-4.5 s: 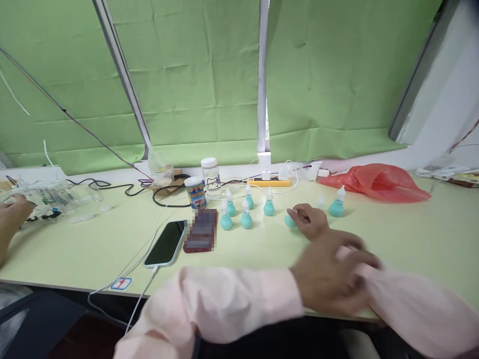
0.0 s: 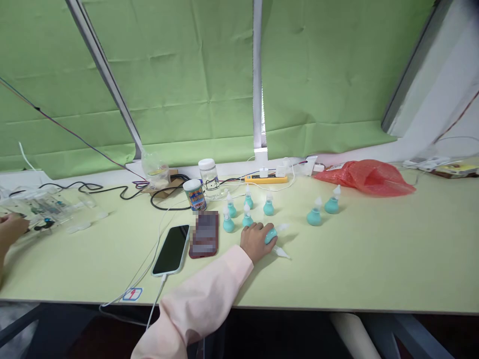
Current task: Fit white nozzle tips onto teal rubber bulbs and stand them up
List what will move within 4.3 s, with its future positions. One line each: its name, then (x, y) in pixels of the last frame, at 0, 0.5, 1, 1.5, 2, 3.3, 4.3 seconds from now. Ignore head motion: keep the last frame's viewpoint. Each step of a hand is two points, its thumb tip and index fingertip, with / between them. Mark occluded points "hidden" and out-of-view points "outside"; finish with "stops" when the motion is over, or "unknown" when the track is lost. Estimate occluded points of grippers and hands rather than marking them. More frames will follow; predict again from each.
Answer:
teal rubber bulb: (271, 235) (273, 238) (264, 228) (265, 235) (268, 237) (269, 238) (262, 228)
white nozzle tip: (283, 228) (284, 230) (274, 218) (278, 229) (284, 222) (281, 237) (281, 223)
pointed white nozzle with teal base: (281, 253) (281, 253) (281, 253) (281, 253) (281, 253) (273, 269) (273, 261)
left hand: (277, 238)/(273, 229) (277, 242)/(275, 230) (268, 234)/(264, 224) (276, 238)/(270, 229) (276, 243)/(276, 232) (280, 242)/(276, 244) (273, 231)/(261, 220)

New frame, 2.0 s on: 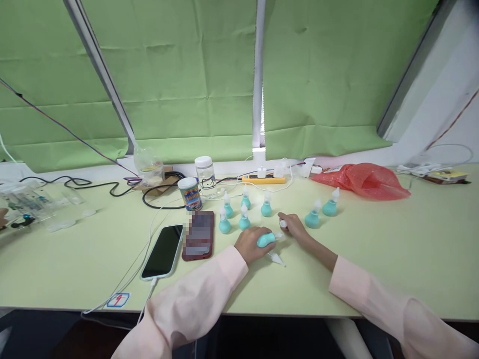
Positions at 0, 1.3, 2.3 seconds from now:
teal rubber bulb: (266, 240) (267, 241) (260, 231)
white nozzle tip: (283, 224) (280, 240) (280, 225)
pointed white nozzle with teal base: (275, 258) (271, 275) (272, 266)
left hand: (274, 246)/(274, 235) (279, 246)/(275, 247) (272, 234)/(259, 222)
right hand: (278, 217)/(288, 227) (273, 229)/(288, 241) (271, 226)/(274, 226)

